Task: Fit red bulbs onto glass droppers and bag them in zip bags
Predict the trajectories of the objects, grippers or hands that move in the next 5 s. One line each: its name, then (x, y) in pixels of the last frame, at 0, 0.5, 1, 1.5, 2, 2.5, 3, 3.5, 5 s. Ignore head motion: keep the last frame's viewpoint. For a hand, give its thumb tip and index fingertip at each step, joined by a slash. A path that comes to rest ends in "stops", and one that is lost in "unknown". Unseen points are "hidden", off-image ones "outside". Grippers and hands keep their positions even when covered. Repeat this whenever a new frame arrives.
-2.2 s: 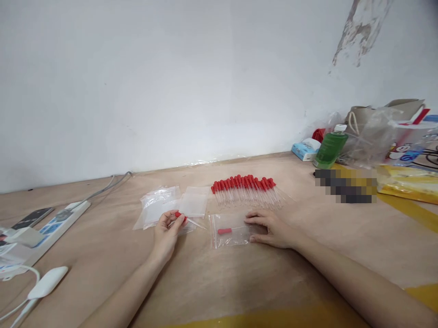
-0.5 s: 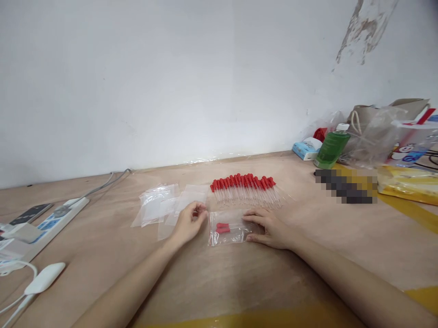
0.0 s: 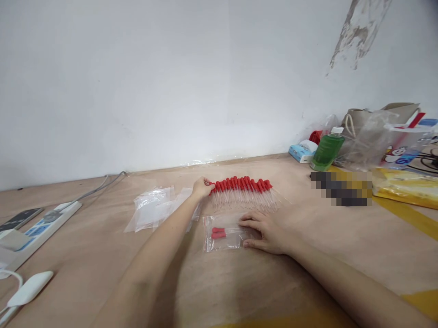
glass dropper with red bulb: (213, 191) (189, 200) (189, 218) (215, 227) (226, 229) stops
glass dropper with red bulb: hidden hidden hidden hidden hidden hidden hidden (212, 193) (198, 228)
left hand: (213, 180)/(211, 179) (186, 191)/(183, 187) (183, 211)/(179, 208) (206, 229)/(206, 224) (212, 235)/(210, 226) (208, 241)/(216, 227) (194, 235)/(206, 224) (212, 183)/(211, 181) (192, 228)/(188, 225)

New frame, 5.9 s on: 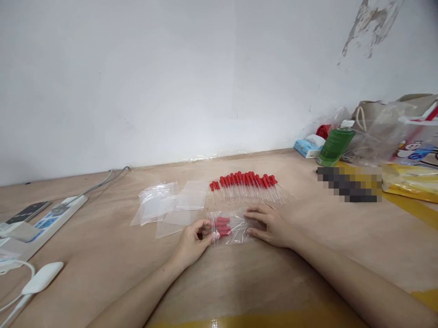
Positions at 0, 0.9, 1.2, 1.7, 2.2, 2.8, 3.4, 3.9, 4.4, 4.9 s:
glass dropper with red bulb: hidden hidden hidden hidden (216, 192) (195, 192) (191, 219) (190, 220) (191, 216) (204, 219)
left hand: (217, 234)/(216, 229) (216, 232)/(211, 213) (213, 225)/(214, 220) (206, 208)/(207, 206) (217, 180)/(215, 180) (193, 183)/(190, 186) (181, 211)/(179, 210) (183, 212)/(180, 211) (185, 215)/(180, 213) (201, 219)/(196, 218)
right hand: (250, 232)/(244, 217) (249, 237)/(240, 221) (248, 236)/(240, 218) (248, 233)/(242, 223) (252, 224)/(250, 225) (250, 227)/(254, 216) (250, 230)/(245, 220) stops

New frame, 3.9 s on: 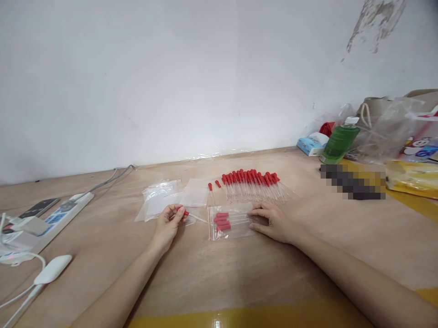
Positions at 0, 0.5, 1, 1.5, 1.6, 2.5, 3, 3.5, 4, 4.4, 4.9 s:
clear zip bag: (231, 222) (233, 220) (233, 220) (236, 221) (236, 220) (237, 220) (236, 219) (239, 221) (239, 226) (239, 227) (233, 237)
glass dropper with red bulb: (193, 216) (194, 212) (206, 215) (223, 216) (224, 217) (232, 219) hidden hidden hidden hidden hidden
left hand: (186, 208)/(183, 208) (188, 211)/(183, 210) (203, 215)/(198, 215) (217, 218)/(210, 214) (217, 220)/(209, 217) (220, 222)/(214, 224) (226, 231)/(223, 209) (224, 230)/(218, 218) (219, 226)/(223, 220) (220, 224)/(217, 224) (211, 211)/(214, 214)
right hand: (253, 226)/(247, 216) (252, 226)/(247, 216) (252, 228)/(247, 216) (252, 226)/(246, 215) (253, 223)/(247, 215) (253, 226)/(254, 217) (252, 224)/(251, 212) (253, 232)/(247, 214) (253, 225)/(248, 219) (252, 227)/(248, 220) (251, 237)/(242, 224)

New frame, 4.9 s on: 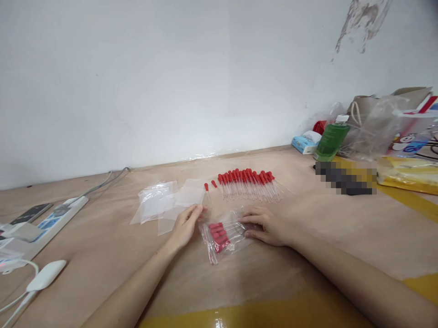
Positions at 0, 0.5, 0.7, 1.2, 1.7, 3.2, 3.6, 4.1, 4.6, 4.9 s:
clear zip bag: (225, 235) (227, 243) (218, 229) (167, 201) (161, 203) stops
clear zip bag: (192, 192) (192, 192) (192, 192) (192, 192) (193, 191) (224, 230) (224, 222) (227, 221) stops
glass dropper with red bulb: hidden hidden hidden hidden hidden hidden hidden (240, 181) (239, 177) (260, 183)
left hand: (206, 211)/(210, 214) (222, 242)/(214, 241) (211, 225)/(206, 224) (170, 199)/(161, 193) (193, 201)/(194, 204) (222, 239)/(227, 232) (218, 234)/(226, 223) (216, 236)/(226, 226) (217, 236)/(226, 226) (216, 236)/(225, 220)
right hand: (247, 236)/(238, 223) (248, 224)/(240, 214) (250, 220)/(242, 213) (250, 220)/(243, 215) (250, 221)/(244, 216) (252, 253)/(238, 234) (251, 241)/(237, 215) (238, 172)/(240, 170) (236, 161)/(239, 164) (264, 167)/(266, 171)

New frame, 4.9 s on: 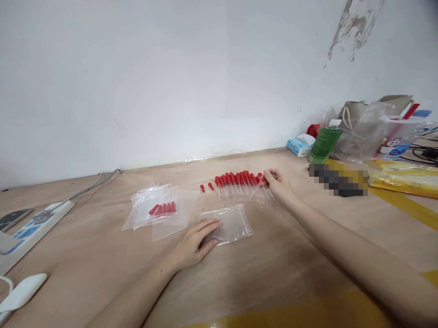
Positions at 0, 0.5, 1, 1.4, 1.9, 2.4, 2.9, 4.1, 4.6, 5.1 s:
clear zip bag: (228, 224) (232, 227) stops
glass dropper with red bulb: (259, 186) (247, 217) (234, 231) (235, 235) stops
glass dropper with red bulb: hidden hidden hidden (249, 183) (241, 181) (267, 205) (256, 215) (234, 231) stops
glass dropper with red bulb: hidden hidden hidden hidden hidden hidden hidden (249, 180) (253, 175) (263, 206)
right hand: (262, 169)/(264, 173) (254, 210)/(256, 211) (253, 226)/(248, 222) (247, 178)/(246, 179) (238, 173)/(238, 171) (273, 191)/(276, 190) (263, 206)/(266, 204) (246, 173)/(244, 171) (252, 164)/(251, 162) (270, 195)/(272, 194)

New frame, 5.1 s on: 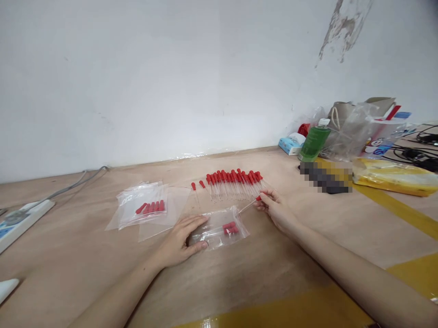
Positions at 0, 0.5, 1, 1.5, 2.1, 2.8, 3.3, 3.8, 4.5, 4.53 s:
glass dropper with red bulb: (252, 203) (252, 204) (250, 205) (225, 221) (221, 228) stops
glass dropper with red bulb: hidden hidden hidden hidden hidden (244, 171) (260, 202) (250, 208) (236, 218) (233, 219)
right hand: (260, 192)/(262, 192) (259, 194)/(262, 193) (258, 195)/(262, 193) (236, 216)/(237, 215) (249, 189)/(247, 188) (240, 158)/(241, 159) (270, 186)/(271, 185) (259, 195)/(261, 196) (242, 218)/(240, 216) (241, 218)/(238, 216)

